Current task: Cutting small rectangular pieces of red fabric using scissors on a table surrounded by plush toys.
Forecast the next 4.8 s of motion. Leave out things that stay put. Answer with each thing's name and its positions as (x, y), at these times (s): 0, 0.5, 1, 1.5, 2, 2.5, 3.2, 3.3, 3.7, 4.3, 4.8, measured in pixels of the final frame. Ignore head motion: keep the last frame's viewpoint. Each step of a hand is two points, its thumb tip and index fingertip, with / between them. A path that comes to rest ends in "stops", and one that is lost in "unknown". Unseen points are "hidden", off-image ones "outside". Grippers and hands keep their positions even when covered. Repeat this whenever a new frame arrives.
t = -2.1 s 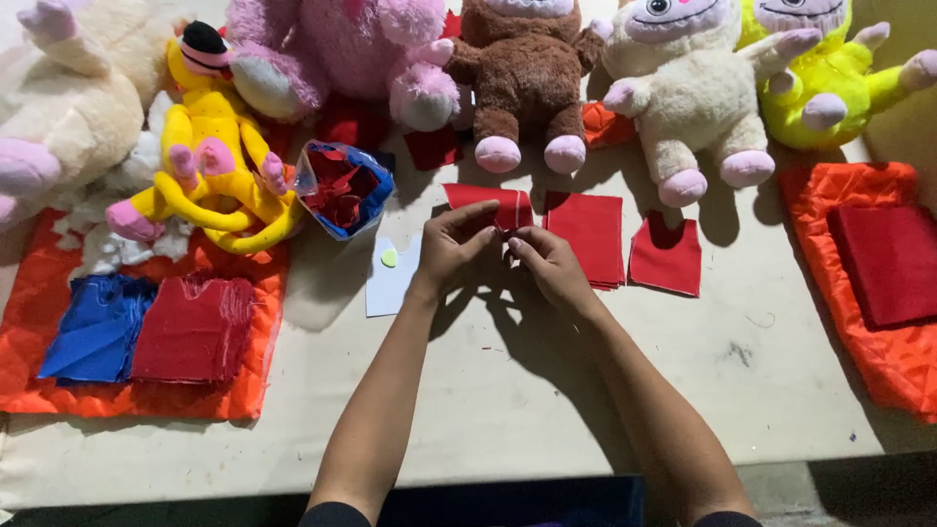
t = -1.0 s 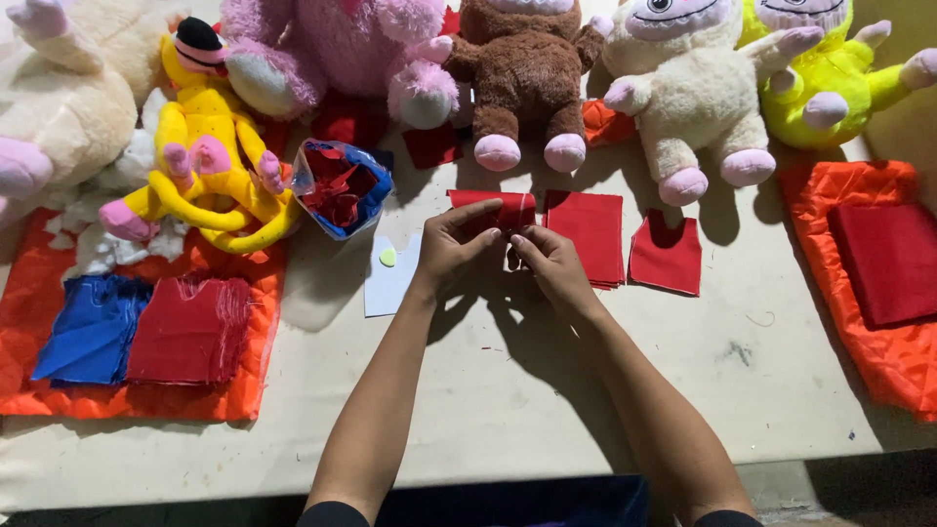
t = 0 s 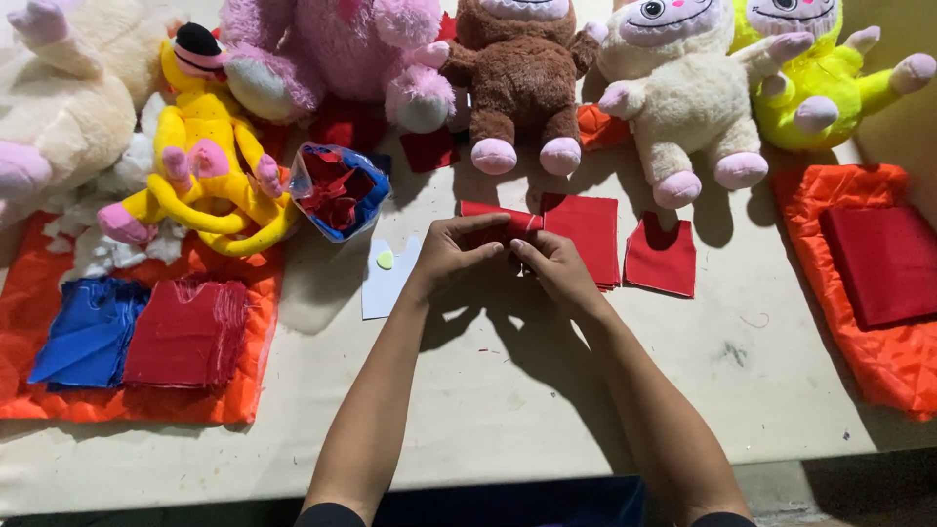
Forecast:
red fabric piece with white outline: (502, 221) (505, 230) (508, 241) (513, 250) (509, 245) (493, 216) (495, 212) (497, 215) (494, 229) (479, 220) (496, 265)
small dark scissors: (517, 250) (514, 258) (515, 266) (516, 275) (521, 275) (540, 237) (541, 232) (551, 233) (549, 232) (544, 237) (555, 240)
left hand: (506, 253)/(506, 214) (505, 267)/(509, 225) (497, 274)/(509, 236) (496, 286)/(513, 247) (494, 281)/(510, 238) (494, 246)/(492, 207) (372, 190)/(377, 174) (451, 209)/(441, 221) (504, 233)/(503, 236) (481, 222)/(478, 216) (458, 218)/(486, 219)
right hand: (511, 242)/(512, 256) (506, 250)/(508, 262) (501, 260)/(509, 275) (509, 275)/(507, 277) (514, 277)/(510, 277) (524, 250)/(518, 223) (522, 239)/(515, 218) (536, 234)/(521, 213) (533, 238)/(521, 231) (512, 245)/(514, 233) (536, 254)/(538, 257)

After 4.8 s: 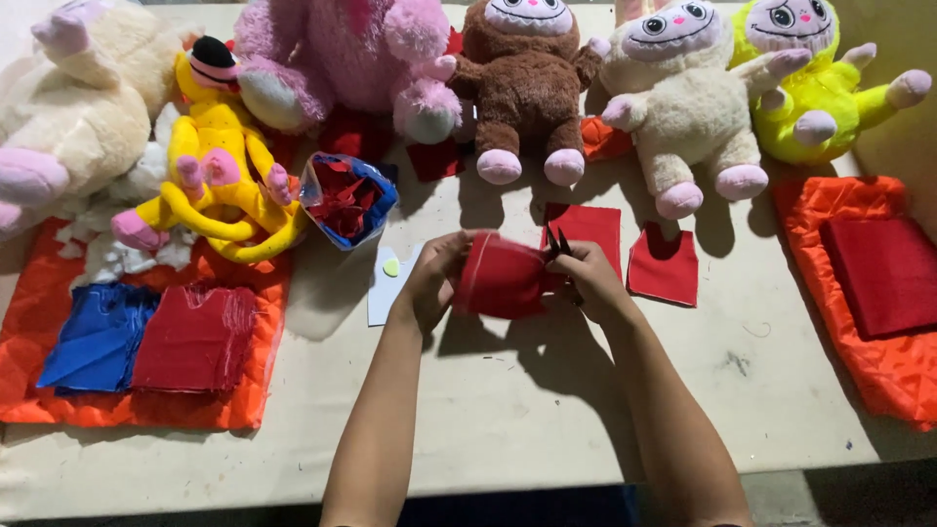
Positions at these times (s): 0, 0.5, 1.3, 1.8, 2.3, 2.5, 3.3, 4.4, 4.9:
red fabric piece with white outline: (502, 275) (505, 281) (541, 300) (518, 240) (502, 237) (524, 215) (475, 222) stops
small dark scissors: (559, 252) (561, 251) (570, 251) (580, 253) (565, 258) (582, 260) (534, 256) (510, 258) (512, 254)
left hand: (465, 229)/(493, 230) (496, 256)/(498, 248) (481, 236)/(484, 259) (449, 223)/(460, 190) (464, 229)/(454, 195) (451, 224)/(430, 192) (480, 237)/(457, 202) (490, 242)/(460, 198) (491, 242)/(458, 198)
right hand: (541, 265)/(543, 267) (537, 255)/(545, 262) (549, 267)/(565, 269) (560, 233)/(560, 241) (539, 241)/(545, 246) (559, 240)/(560, 256) (545, 238)/(519, 238) (513, 259)/(502, 254) (516, 256)/(503, 254)

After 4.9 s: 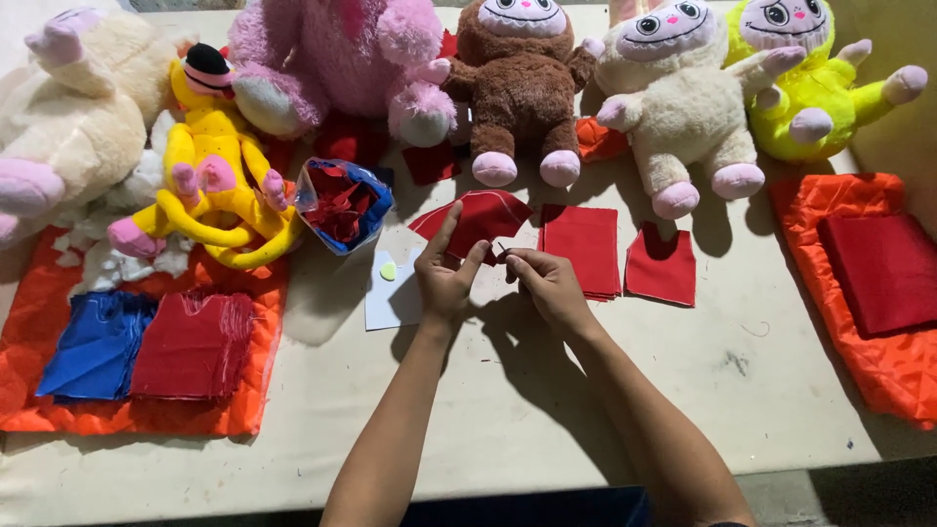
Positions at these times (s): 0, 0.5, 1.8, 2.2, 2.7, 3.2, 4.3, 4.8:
red fabric piece with white outline: (473, 221) (469, 220) (508, 239) (500, 243) (479, 240) (481, 229) (465, 231) (476, 234)
small dark scissors: (509, 256) (511, 255) (552, 252) (548, 246) (532, 249) (536, 246) (508, 258) (511, 261)
left hand: (487, 244)/(454, 201) (479, 240)/(451, 203) (499, 255)/(499, 227) (512, 257)/(514, 230) (481, 250)/(484, 223) (485, 235)/(481, 211) (483, 242)/(452, 212) (498, 248)/(465, 210)
right hand: (513, 258)/(500, 256) (515, 257)/(504, 252) (524, 255)/(532, 246) (517, 249)/(524, 244) (507, 255)/(516, 224) (511, 238)/(512, 233) (511, 250)/(495, 257) (513, 250)/(497, 257)

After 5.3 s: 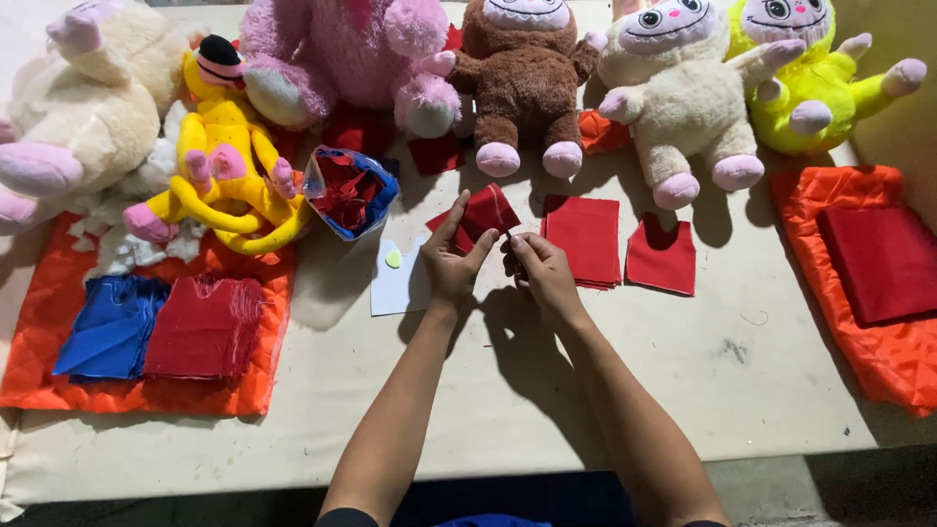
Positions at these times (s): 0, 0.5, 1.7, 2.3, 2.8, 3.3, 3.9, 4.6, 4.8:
red fabric piece with white outline: (477, 217) (483, 217) (487, 217) (491, 221) (496, 221) (498, 221) stops
small dark scissors: (514, 249) (515, 248) (522, 244) (527, 243) (530, 242) (533, 240) (538, 234) stops
left hand: (497, 234)/(462, 192) (504, 237)/(468, 190) (516, 242)/(474, 192) (520, 245)/(480, 194) (526, 250)/(488, 198) (529, 251)/(490, 196) (530, 261)/(499, 198) (532, 265)/(506, 199) (534, 266)/(509, 200)
right hand: (515, 238)/(502, 248) (516, 235)/(505, 243) (526, 233)/(517, 237) (527, 228)/(519, 233) (530, 226)/(522, 231) (533, 224)/(525, 230) (537, 222)/(528, 222) stops

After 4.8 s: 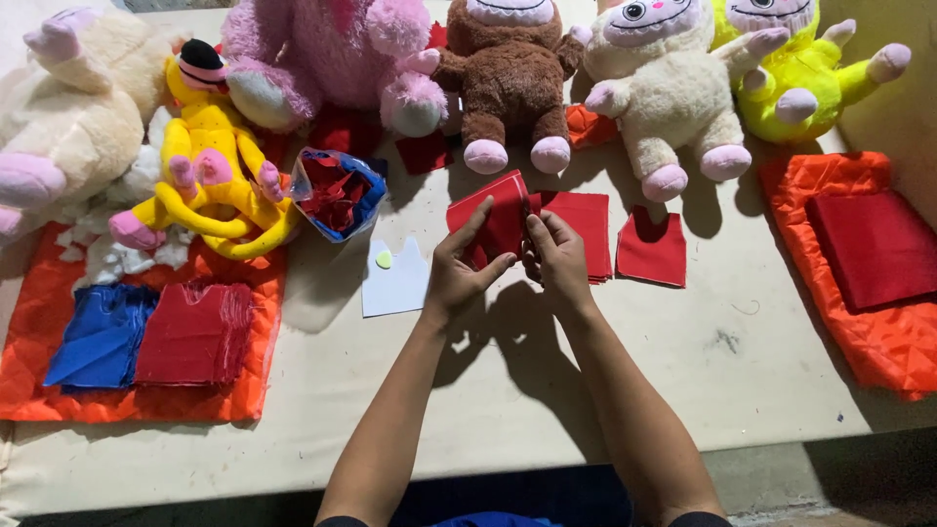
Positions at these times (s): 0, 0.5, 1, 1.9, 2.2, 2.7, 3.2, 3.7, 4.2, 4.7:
red fabric piece with white outline: (492, 217) (496, 216) (500, 219) (505, 222) (507, 222) (507, 228) (508, 231) (509, 234) (507, 228) (460, 211)
small dark scissors: (529, 233) (533, 231) (538, 230) (542, 228) (543, 226) (543, 224) (544, 223) (544, 222) (544, 221) (556, 223)
left hand: (523, 262)/(495, 197) (521, 266)/(498, 202) (523, 268)/(504, 202) (524, 273)/(510, 207) (525, 274)/(513, 207) (528, 280)/(521, 210) (527, 281)/(523, 212) (529, 284)/(525, 213) (524, 276)/(520, 209) (473, 259)/(459, 197)
right hand: (531, 217)/(521, 220) (534, 215)/(526, 221) (538, 216)/(531, 216) (541, 212)/(536, 216) (544, 207)/(537, 213) (547, 205)/(540, 212) (547, 208)/(543, 217) (549, 208)/(543, 220) (553, 207)/(547, 218) (536, 215)/(538, 211)

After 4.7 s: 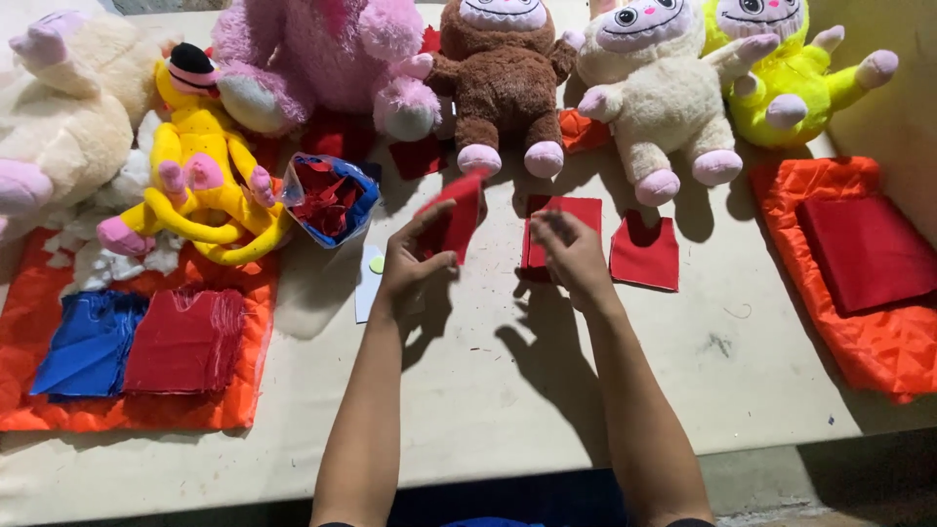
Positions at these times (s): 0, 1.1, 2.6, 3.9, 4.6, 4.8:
red fabric piece with white outline: (454, 217) (486, 221) (446, 209) (452, 204) stops
small dark scissors: (550, 228) (535, 233) (475, 250) (491, 243) stops
left hand: (467, 264)/(453, 203) (500, 245)/(446, 188) (452, 227)/(445, 192) (482, 232)/(444, 190) stops
right hand: (531, 220)/(532, 216) (510, 222)/(515, 224) (485, 247)/(468, 245) (498, 239)/(488, 235) (499, 234)/(499, 224) (502, 235)/(513, 222)

